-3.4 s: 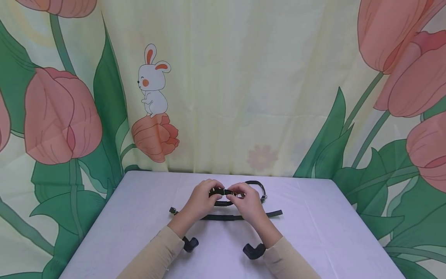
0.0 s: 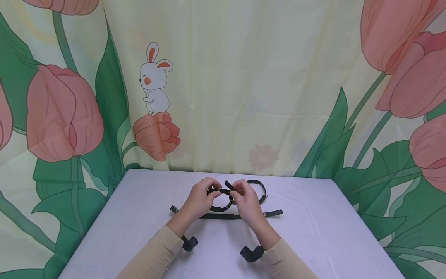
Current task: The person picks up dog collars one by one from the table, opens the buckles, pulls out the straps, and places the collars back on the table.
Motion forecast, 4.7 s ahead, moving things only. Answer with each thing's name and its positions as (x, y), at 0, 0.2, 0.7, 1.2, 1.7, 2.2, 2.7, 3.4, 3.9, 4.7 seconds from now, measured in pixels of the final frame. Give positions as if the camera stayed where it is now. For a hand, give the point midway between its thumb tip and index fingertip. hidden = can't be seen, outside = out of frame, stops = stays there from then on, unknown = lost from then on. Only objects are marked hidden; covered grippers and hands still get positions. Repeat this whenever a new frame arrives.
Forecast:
left hand: (223, 192) (223, 192) (226, 192) (226, 194) (225, 196) (226, 196) (227, 196) (228, 197) stops

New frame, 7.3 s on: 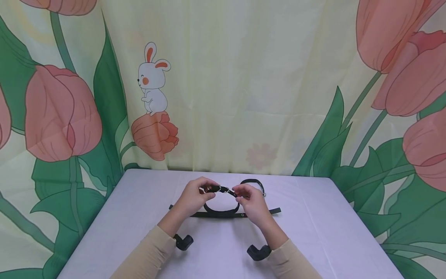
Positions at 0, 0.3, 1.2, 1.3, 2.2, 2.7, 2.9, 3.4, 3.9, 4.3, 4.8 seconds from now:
black dog collar: (222, 201) (222, 202) (223, 208) (223, 208) (222, 215) (222, 222) (222, 222) (220, 219) (218, 218) (218, 217) (218, 221)
left hand: (219, 191) (219, 192) (223, 195) (221, 194) (213, 191) (208, 188) (205, 189) (200, 189) (195, 191) (191, 193) (186, 195)
right hand: (237, 195) (237, 196) (231, 194) (232, 195) (237, 196) (240, 194) (243, 194) (249, 194) (256, 196) (261, 195) (268, 199)

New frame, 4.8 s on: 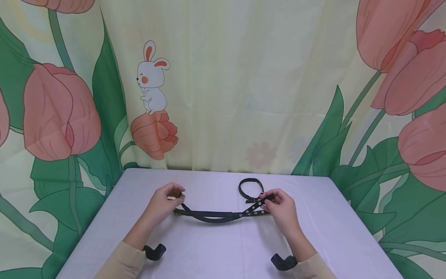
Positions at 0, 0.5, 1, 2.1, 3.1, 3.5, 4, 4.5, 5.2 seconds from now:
left hand: (186, 194) (180, 200) (175, 204) (170, 214) (167, 215) (166, 216) (167, 215) (164, 213) (164, 208)
right hand: (267, 199) (272, 203) (275, 205) (277, 214) (281, 220) (281, 220) (284, 220) (287, 220) (289, 216)

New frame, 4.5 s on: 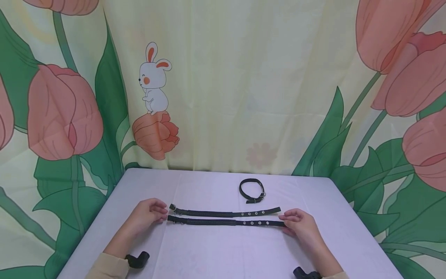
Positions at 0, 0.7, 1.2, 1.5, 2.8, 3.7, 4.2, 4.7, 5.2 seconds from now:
left hand: (165, 213) (165, 208) (168, 203) (171, 197) (207, 188) (227, 193) (232, 192) (238, 192) (246, 195)
right hand: (287, 220) (290, 216) (292, 214) (295, 210) (287, 195) (277, 190) (272, 190) (269, 191) (265, 193)

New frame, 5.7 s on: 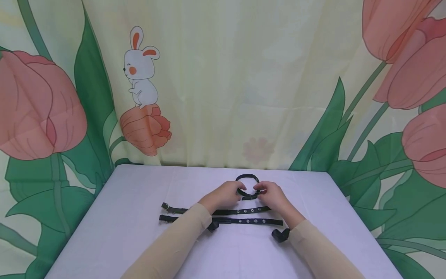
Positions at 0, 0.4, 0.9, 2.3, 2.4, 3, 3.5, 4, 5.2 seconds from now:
black dog collar: (247, 187) (247, 187) (247, 187) (244, 187) (243, 187) (240, 188) (240, 191) (237, 192) (232, 197)
left hand: (246, 194) (246, 195) (246, 196) (242, 191) (242, 191) (241, 190) (240, 189) stops
right hand: (259, 193) (257, 196) (256, 198) (251, 192) (251, 192) (251, 189) (249, 188) (246, 188) (241, 191)

